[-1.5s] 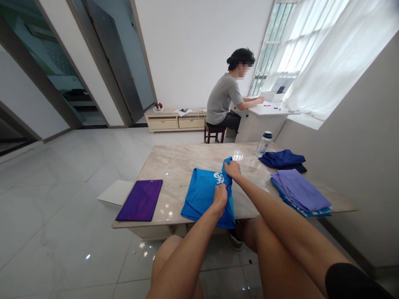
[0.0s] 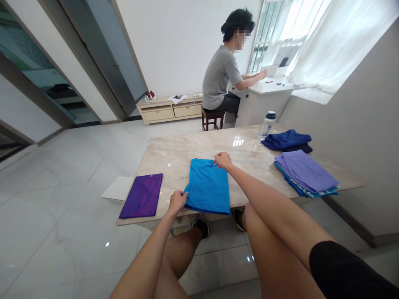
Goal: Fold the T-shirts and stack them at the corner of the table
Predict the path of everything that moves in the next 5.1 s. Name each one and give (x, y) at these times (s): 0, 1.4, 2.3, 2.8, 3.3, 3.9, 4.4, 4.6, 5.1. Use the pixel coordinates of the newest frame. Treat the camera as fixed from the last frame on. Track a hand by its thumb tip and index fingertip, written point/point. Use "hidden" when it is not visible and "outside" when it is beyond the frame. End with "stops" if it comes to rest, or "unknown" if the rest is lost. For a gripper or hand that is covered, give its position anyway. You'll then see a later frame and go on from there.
bright blue T-shirt: (208, 186) (207, 193) (209, 192) (209, 193) (208, 194) (208, 191) (207, 191) (208, 192) (209, 177)
left hand: (187, 192)/(187, 199) (188, 202)/(185, 207) (188, 208)/(184, 214) (188, 210)/(185, 212) (191, 202)/(187, 203) (192, 192)/(190, 191) (196, 180)/(190, 188) (199, 183)/(193, 189) (194, 166)/(191, 173)
right hand: (216, 158)/(213, 159) (211, 166)/(207, 163) (217, 163)/(217, 162) (200, 169)/(196, 168) (204, 168)/(201, 166) (222, 200)/(229, 196) (218, 186)/(223, 186) (218, 187)/(224, 185) (225, 162)/(227, 166)

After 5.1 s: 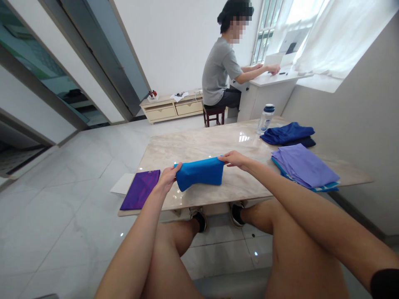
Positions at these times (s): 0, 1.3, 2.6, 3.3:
bright blue T-shirt: (200, 173) (201, 170) (216, 183) (325, 149)
left hand: (185, 162)/(183, 169) (178, 158)/(172, 161) (190, 181)/(185, 185) (207, 187)/(205, 190)
right hand: (217, 159)/(219, 163) (218, 151)/(221, 150) (218, 176)/(220, 177) (361, 130)/(360, 129)

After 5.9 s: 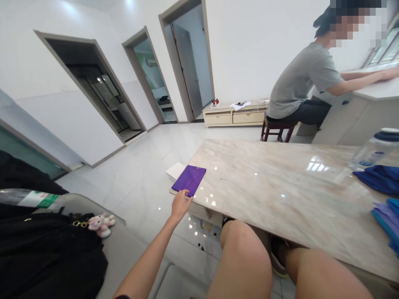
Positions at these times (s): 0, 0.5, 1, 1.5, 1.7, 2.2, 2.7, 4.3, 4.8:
purple T-shirt with pink-striped sleeve: (189, 179) (191, 178) (192, 167) (312, 241) outside outside (227, 228) (195, 175) (275, 190)
left hand: (190, 198)/(190, 194) (185, 182)/(185, 185) (188, 124)/(185, 129) (338, 67)/(271, 110) unknown

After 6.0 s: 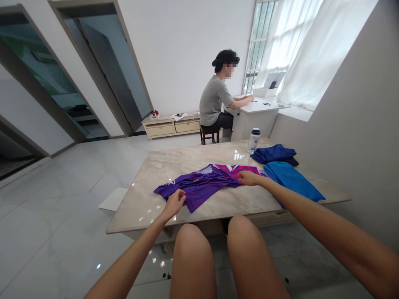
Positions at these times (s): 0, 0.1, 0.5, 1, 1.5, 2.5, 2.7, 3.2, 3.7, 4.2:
purple T-shirt with pink-striped sleeve: (203, 184) (203, 184) (205, 187) (202, 177) (203, 173) (205, 195) (205, 199) (204, 195) (204, 192) (204, 192)
left hand: (185, 196)/(186, 195) (184, 190)/(186, 190) (190, 173)/(187, 174) (188, 162)/(185, 164) unknown
right hand: (240, 180)/(239, 182) (239, 180)/(238, 182) (223, 167)/(224, 164) (223, 149)/(225, 150) (255, 129)/(257, 129) (235, 163)/(234, 159) (223, 189)/(222, 182) (215, 171)/(216, 165) (239, 207)/(235, 195) (231, 185)/(228, 183)

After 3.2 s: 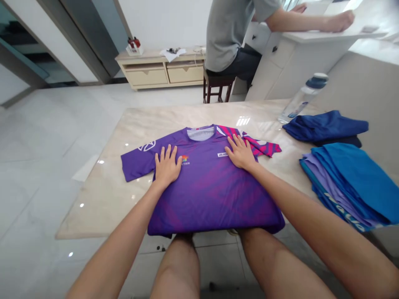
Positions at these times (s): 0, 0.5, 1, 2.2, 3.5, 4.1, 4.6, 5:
purple T-shirt with pink-striped sleeve: (207, 181) (208, 182) (208, 182) (205, 199) (206, 192) (211, 208) (208, 197) (210, 187)
left hand: (181, 157)/(177, 147) (158, 222)/(159, 202) (195, 198)/(193, 188) (148, 183)/(141, 176) unknown
right hand: (226, 147)/(227, 137) (261, 208)/(255, 189) (258, 180)/(250, 174) (272, 186)/(275, 178) (287, 160)/(293, 164) (256, 159)/(252, 167) (245, 171)/(243, 160) (239, 147)/(240, 146)

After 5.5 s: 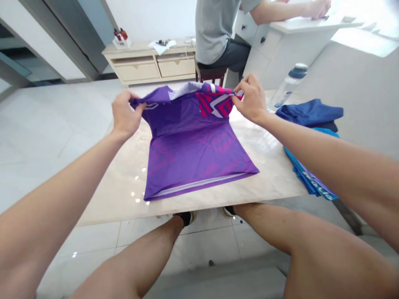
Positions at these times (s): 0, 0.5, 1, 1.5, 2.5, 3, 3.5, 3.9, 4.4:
purple T-shirt with pink-striped sleeve: (195, 145) (193, 157) (192, 154) (193, 159) (196, 160) (210, 176) (196, 174) (192, 174) (192, 173)
left hand: (146, 97)/(142, 105) (157, 180)/(159, 172) (164, 171)/(164, 173) (162, 181)/(164, 183) (250, 167)/(245, 162) (254, 203)/(256, 208) (180, 185)/(182, 186) (159, 179)/(161, 178) (161, 192)/(162, 192)
right hand: (233, 95)/(232, 93) (238, 163)/(232, 159) (222, 161)/(222, 163) (231, 166)/(230, 168) (260, 150)/(257, 153) (259, 147)/(258, 149) (209, 130)/(208, 134) (194, 134)/(192, 139) (218, 146)/(217, 146)

